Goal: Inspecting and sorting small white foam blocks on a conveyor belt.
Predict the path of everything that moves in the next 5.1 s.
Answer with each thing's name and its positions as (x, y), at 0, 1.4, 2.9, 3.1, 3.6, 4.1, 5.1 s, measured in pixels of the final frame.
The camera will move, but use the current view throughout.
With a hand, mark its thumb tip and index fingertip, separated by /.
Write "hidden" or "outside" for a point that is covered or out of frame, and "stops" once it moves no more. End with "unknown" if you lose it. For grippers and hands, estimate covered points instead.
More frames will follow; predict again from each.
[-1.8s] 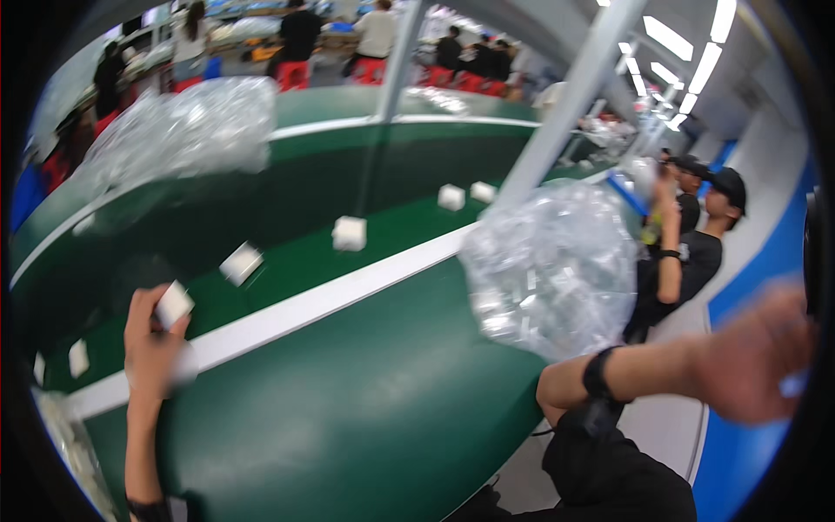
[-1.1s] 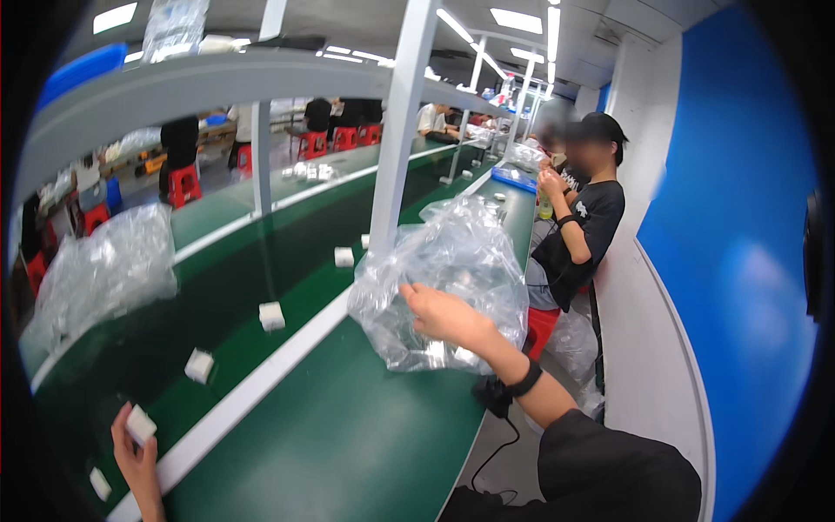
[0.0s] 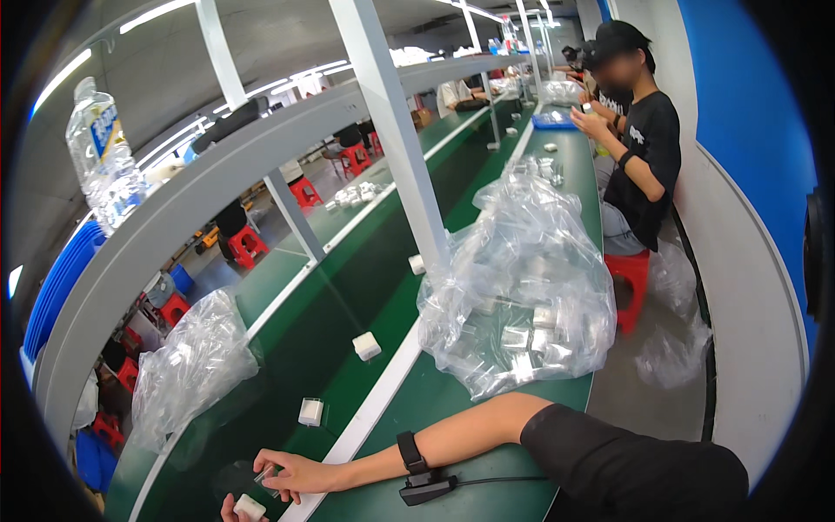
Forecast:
white foam block: (249, 508) (271, 505) (277, 495) (276, 494) (283, 489) (282, 491) (289, 482)
clear plastic cover: (267, 478) (277, 489) (283, 488) (281, 488) (285, 485) (284, 487) (290, 479)
left hand: (242, 511)/(231, 495) (273, 504)/(269, 496) (267, 500)/(264, 493) (272, 500)/(267, 492) (279, 498)/(275, 490) (287, 501)/(275, 490) (286, 495)/(277, 486)
right hand: (263, 483)/(261, 474) (277, 491)/(269, 490) (279, 492)/(271, 486) (281, 494)/(273, 489) (283, 490)/(275, 484) (282, 485)/(275, 486) (297, 480)/(285, 476)

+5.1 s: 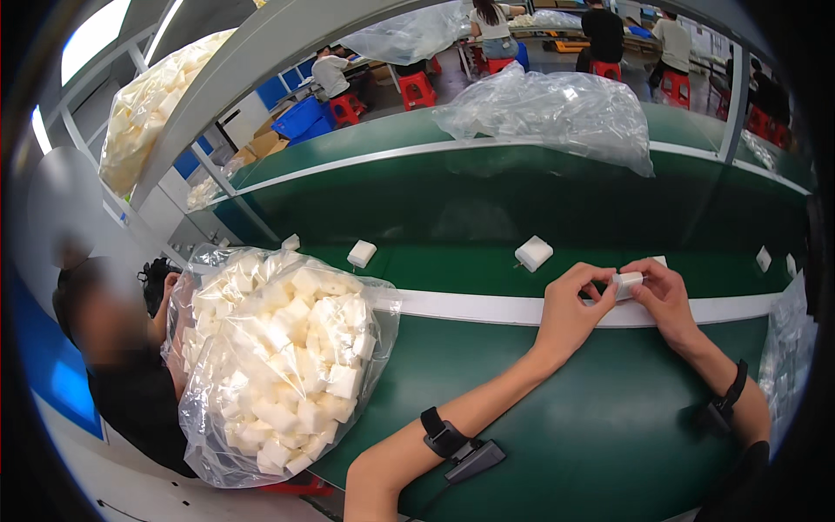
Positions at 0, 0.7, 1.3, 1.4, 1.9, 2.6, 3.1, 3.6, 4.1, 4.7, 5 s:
white foam block: (628, 283) (631, 290) (632, 293) (632, 294) (633, 295) (636, 293) (630, 301) (625, 285) (630, 283) stops
left hand: (613, 290)/(613, 274) (621, 296)/(618, 282) (619, 284)/(618, 269) (618, 285)/(617, 273) (622, 293)/(621, 282) (623, 296)/(615, 294) (625, 304)/(620, 293) (630, 313)/(616, 279) (634, 307)/(620, 274) (627, 309)/(621, 268) (630, 302)/(622, 263)
right hand: (632, 289)/(623, 275) (633, 293)/(629, 277) (632, 306)/(630, 273) (631, 308)/(629, 275) (636, 299)/(630, 282) (638, 296)/(636, 283) (635, 300)/(625, 273) (635, 311)/(628, 270) (636, 307)/(633, 265) stops

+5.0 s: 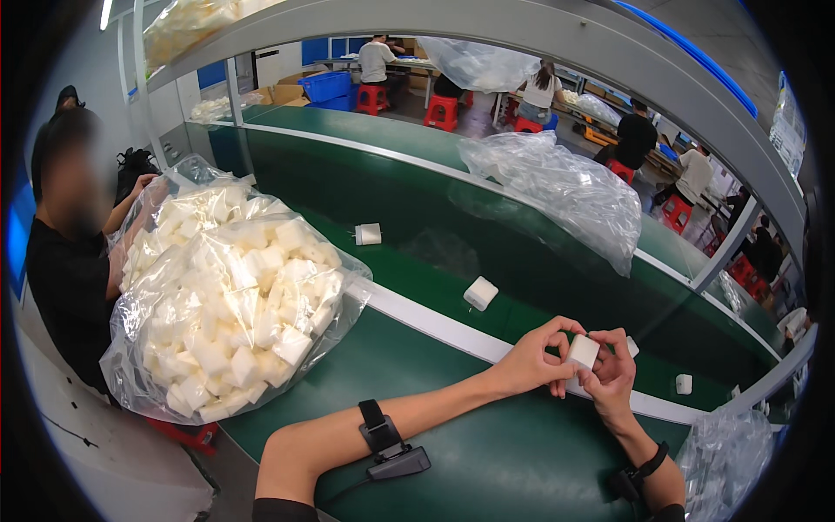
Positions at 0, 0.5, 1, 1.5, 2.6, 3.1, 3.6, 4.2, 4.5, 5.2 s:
white foam block: (583, 352) (571, 347) (575, 353) (581, 356) (578, 358) (572, 354) (573, 343) (578, 341) (631, 352) (631, 352)
clear plastic cover: (583, 350) (571, 345) (575, 351) (581, 353) (578, 356) (572, 352) (573, 341) (578, 339) (632, 349) (632, 349)
white foam block: (368, 234) (368, 234) (368, 234) (368, 234) (368, 234) (368, 234) (368, 234) (368, 234) (368, 234) (542, 298)
left hand: (577, 369)/(580, 336) (578, 372)/(574, 331) (577, 372)/(578, 333) (576, 371)/(573, 353) (574, 372)/(550, 368) (573, 366)/(566, 345) (566, 363)/(571, 320) (569, 362)/(564, 297) (563, 345)/(555, 289) (513, 313)/(513, 283)
right hand: (580, 373)/(591, 337) (572, 374)/(584, 331) (581, 374)/(587, 335) (579, 372)/(588, 339) (579, 375)/(581, 343) (574, 370)/(578, 337) (579, 363)/(586, 326) (580, 362)/(589, 331) (581, 358)/(589, 331) (641, 417)/(653, 398)

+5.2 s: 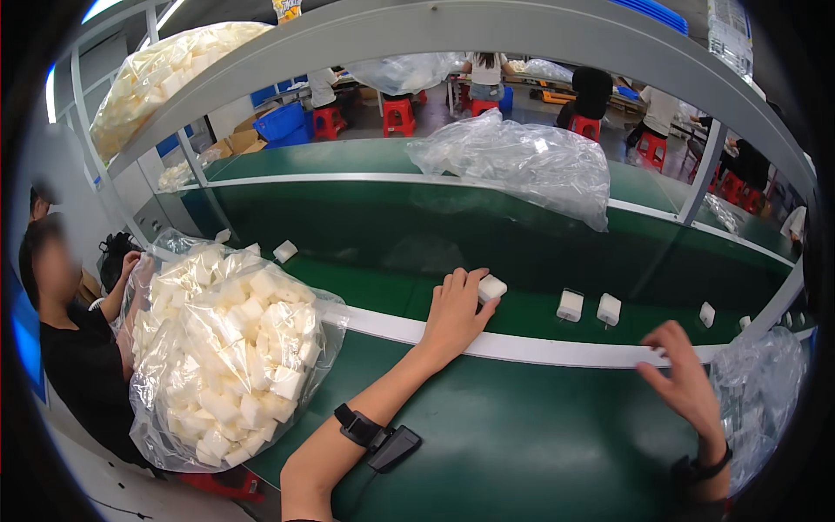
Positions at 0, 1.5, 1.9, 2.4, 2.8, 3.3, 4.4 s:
white foam block: (491, 288) (486, 284) (504, 280) (517, 296) (512, 305) (514, 310) (522, 312)
clear plastic cover: hidden (542, 332) (532, 292) (527, 297) (522, 306) stops
left hand: (491, 301)/(484, 272) (497, 284)/(494, 266) (497, 288)/(500, 268) (499, 295)/(502, 279) (501, 306)/(498, 294) (498, 302)/(498, 295) (502, 306)/(500, 303)
right hand: (649, 371)/(657, 350) (555, 310)/(542, 328) (544, 289)/(533, 280) (530, 300)/(519, 285) (526, 309)/(517, 298) (527, 311)/(520, 297) (521, 315)/(518, 300)

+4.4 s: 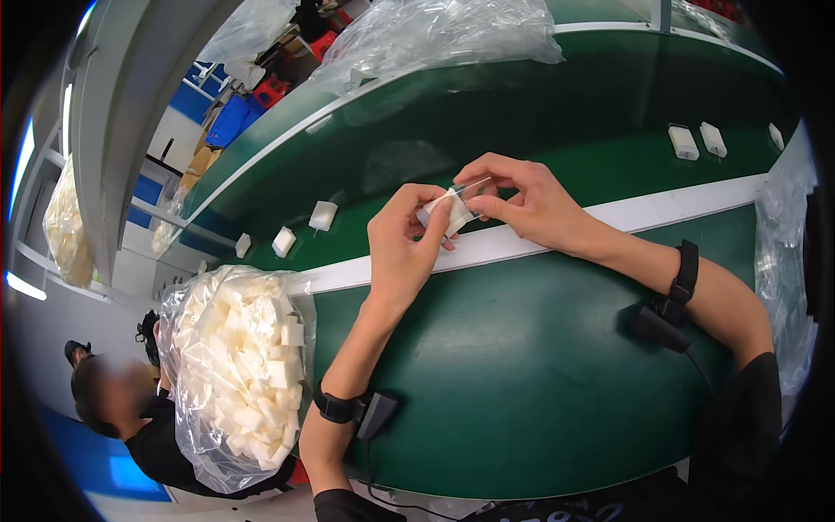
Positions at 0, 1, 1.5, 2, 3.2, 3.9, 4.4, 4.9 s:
white foam block: (447, 213) (462, 201) (458, 190) (465, 189) (468, 202) (473, 192) (476, 201) (483, 208)
left hand: (447, 203)/(446, 199) (443, 207)/(439, 200) (449, 213)/(434, 178) (449, 214)/(438, 172) (450, 215)/(453, 197) (466, 213)/(455, 188) (455, 209)/(454, 193) (464, 214)/(465, 205)
right hand: (472, 207)/(465, 188) (471, 200)/(462, 187) (470, 211)/(455, 176) (473, 217)/(453, 168) (475, 205)/(463, 196) (486, 180)/(475, 178) (483, 198)/(473, 187) (487, 204)/(479, 193)

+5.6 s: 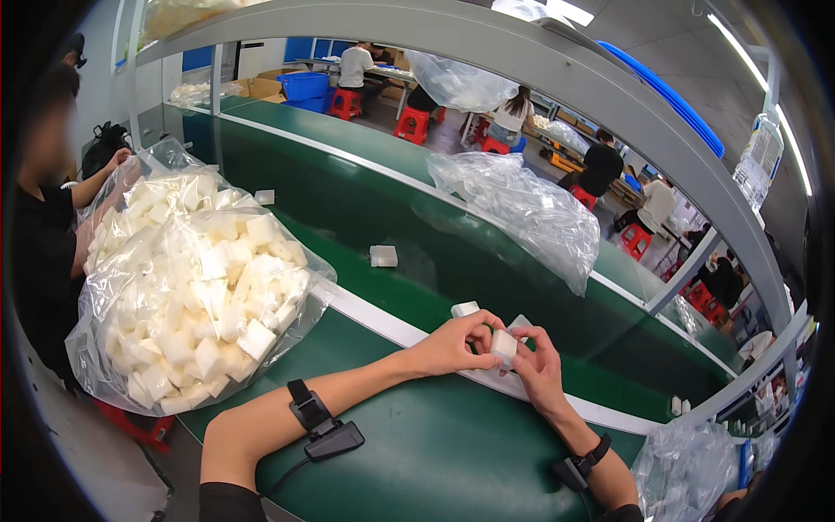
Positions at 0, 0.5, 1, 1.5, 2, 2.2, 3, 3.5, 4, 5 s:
white foam block: (504, 347) (511, 348) (508, 333) (505, 339) (512, 345) (508, 338) (498, 342) (498, 355) (535, 324) (512, 309)
clear plastic cover: (505, 345) (512, 346) (510, 330) (506, 336) (512, 342) (509, 336) (499, 339) (498, 352) (538, 321) (512, 308)
white foam block: (382, 256) (382, 256) (382, 256) (382, 256) (382, 256) (382, 256) (382, 256) (382, 256) (382, 256) (449, 307)
left hand: (499, 364)/(505, 335) (507, 365)/(508, 336) (507, 352)/(510, 316) (505, 351)/(503, 320) (507, 357)/(480, 352) (502, 358)/(495, 335) (475, 356)/(498, 325) (488, 373)/(519, 340) (489, 336)/(505, 299) (491, 301)/(474, 285)
right hand: (510, 359)/(518, 328) (512, 364)/(522, 333) (509, 355)/(519, 322) (507, 359)/(516, 321) (510, 357)/(516, 328) (507, 357)/(517, 323) (500, 365)/(510, 324) (494, 377)/(496, 332) (528, 344)/(546, 310) (691, 447)/(701, 441)

